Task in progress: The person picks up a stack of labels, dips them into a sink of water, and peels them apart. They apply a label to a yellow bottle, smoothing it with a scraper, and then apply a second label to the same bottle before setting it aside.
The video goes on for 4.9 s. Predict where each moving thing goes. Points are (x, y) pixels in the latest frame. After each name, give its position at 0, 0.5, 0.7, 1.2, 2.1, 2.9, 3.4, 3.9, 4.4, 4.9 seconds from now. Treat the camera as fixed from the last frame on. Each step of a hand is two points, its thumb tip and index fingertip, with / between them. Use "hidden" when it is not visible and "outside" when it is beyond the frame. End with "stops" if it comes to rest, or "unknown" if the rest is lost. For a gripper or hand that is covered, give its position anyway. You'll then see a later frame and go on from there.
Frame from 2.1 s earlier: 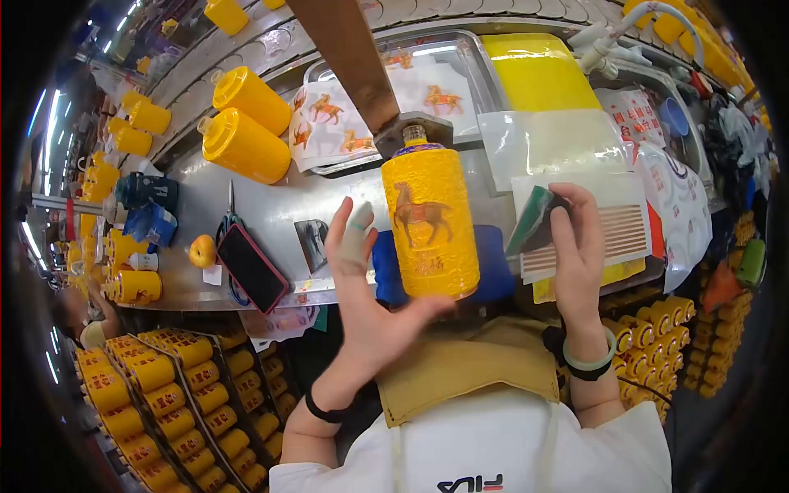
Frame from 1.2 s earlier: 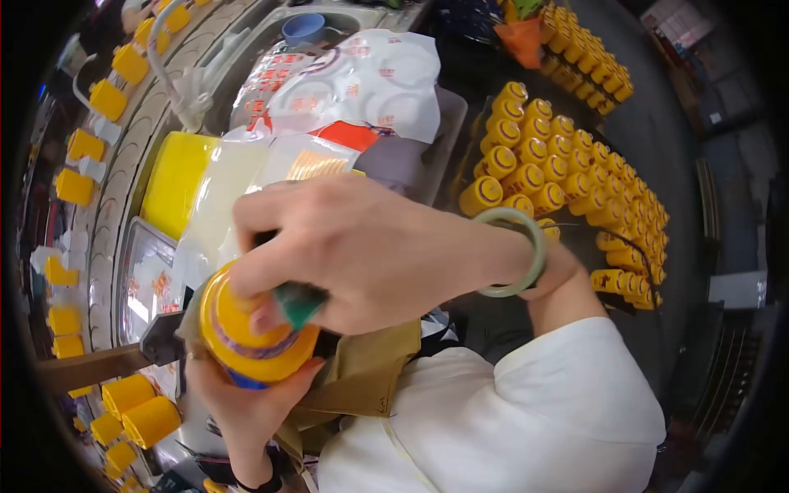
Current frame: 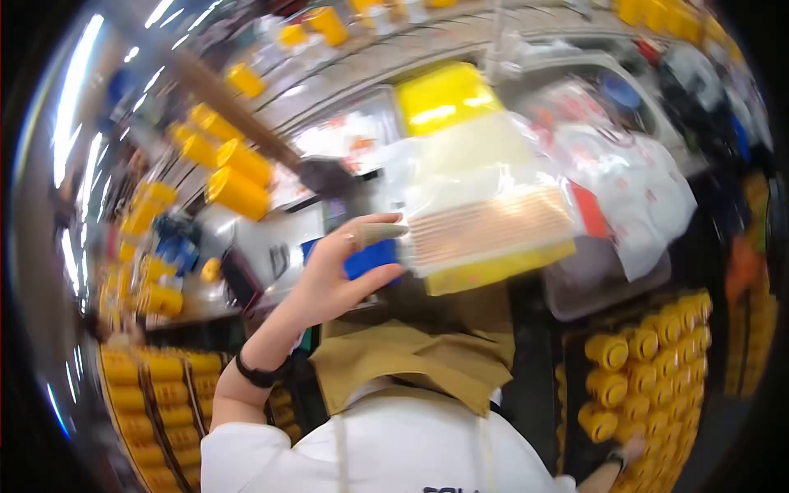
plain yellow bottle: (239, 194) (237, 194) (239, 194) (309, 239) (324, 223) (326, 232) (324, 230) stops
green scraper: (676, 403) (669, 329) (660, 293) (311, 232) hidden hidden hidden hidden hidden hidden
partly used decal sheet with red characters: (570, 111) (570, 111) (570, 111) (570, 111) (570, 111) (563, 120) (564, 106) (571, 75) (531, 26) (437, 99)
left hand: (395, 273)/(400, 234) (238, 190)/(214, 199) (243, 186)/(227, 188) (285, 209)/(315, 206) (329, 244)/(299, 212) (332, 259)/(299, 226) (331, 253)/(296, 222) (330, 250)/(294, 215) (328, 250)/(293, 212) (330, 246)/(292, 208)
right hand: (642, 421)/(635, 426) (693, 360)/(696, 362) (653, 274)/(655, 265) (293, 236)/(308, 184) (499, 114)/(507, 118) (589, 105)/(594, 103) (585, 92)/(587, 87) (602, 51)/(596, 41) outside (464, 62)/(471, 68)

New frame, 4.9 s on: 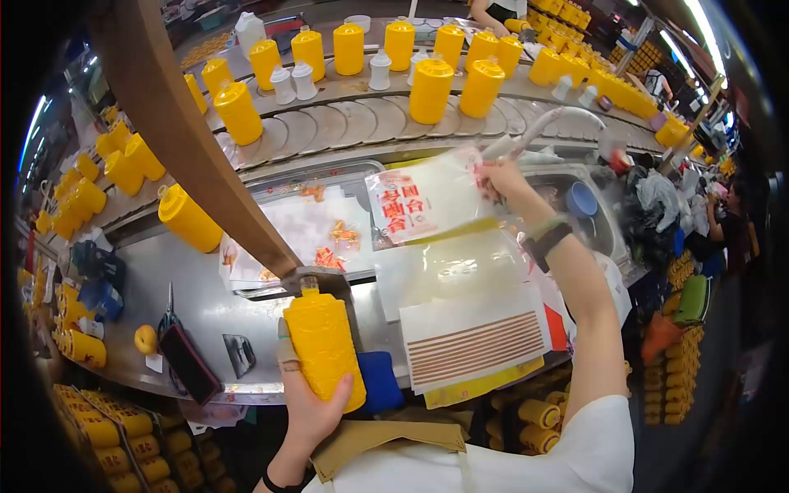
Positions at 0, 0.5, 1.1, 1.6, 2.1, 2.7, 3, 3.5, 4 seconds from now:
green scraper: hidden hidden (417, 229) (409, 220) (404, 214) (445, 196) (476, 200) hidden hidden
right hand: (475, 167)/(477, 172) (435, 218)/(416, 206) (406, 232)/(397, 218) (394, 224)/(391, 216) (392, 217)/(394, 215) (427, 170)/(426, 174) (453, 177)/(455, 183) (524, 195)/(523, 198) (535, 235)/(542, 233)

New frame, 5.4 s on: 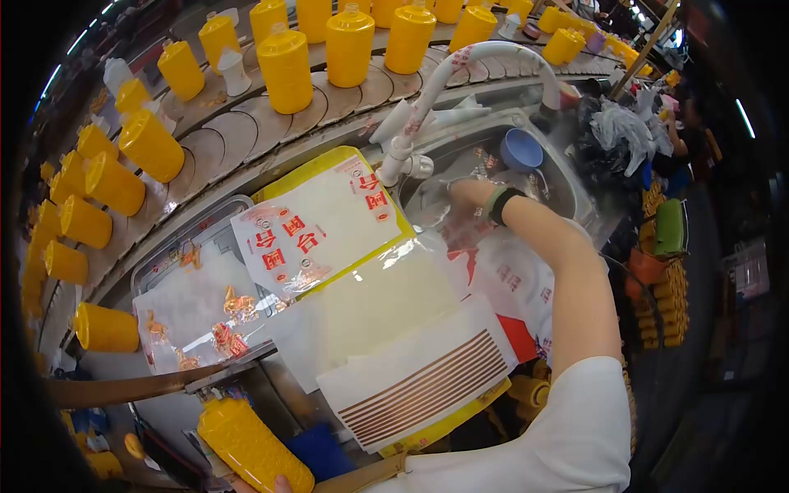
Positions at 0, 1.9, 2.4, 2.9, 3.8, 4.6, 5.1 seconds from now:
plain yellow bottle: (253, 446) hidden (251, 438) (261, 464) stops
green scraper: hidden hidden hidden (396, 194) (303, 363) (519, 233) hidden
decal sheet with rows of red characters: hidden hidden (505, 160) (387, 280) (351, 335) (415, 278) (376, 315)

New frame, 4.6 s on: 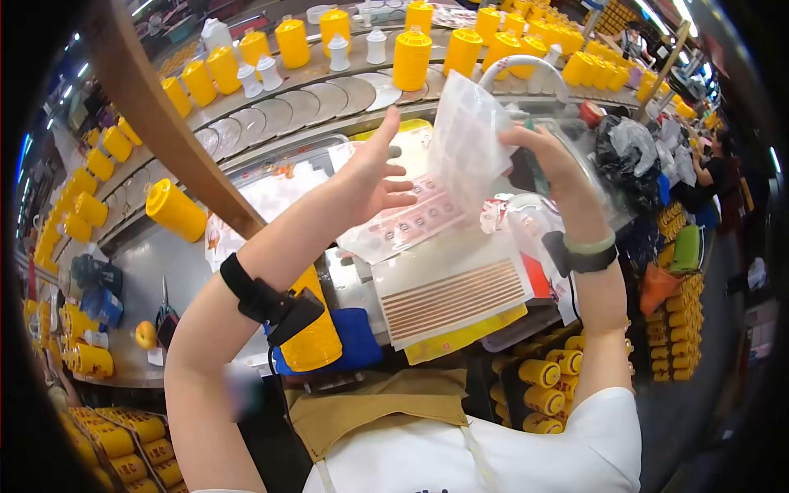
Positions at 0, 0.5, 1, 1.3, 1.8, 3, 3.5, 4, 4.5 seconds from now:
green scraper: (523, 128) hidden hidden hidden (446, 109) hidden hidden (371, 235) (352, 252)
decal sheet with rows of red characters: (471, 138) (435, 207) (425, 149) (391, 126) (386, 143) (381, 148) stops
thin purple decal strip: hidden hidden hidden hidden hidden hidden (333, 217) (336, 248) hidden
left hand: (391, 111)/(395, 156) (391, 201)/(380, 187) (357, 146)/(365, 131) (319, 134)/(323, 122) (347, 130)/(312, 119) (233, 318)/(214, 286) (244, 317)/(233, 290) (300, 295)/(281, 244) (313, 275)/(316, 248)
right hand: (500, 134)/(492, 140) (484, 202)/(486, 191) (499, 178)/(500, 185) (465, 149)/(470, 160) (445, 115)/(452, 110) (334, 216)/(345, 204) (333, 202)/(336, 200) (346, 246)/(368, 237) (324, 266)/(336, 263)

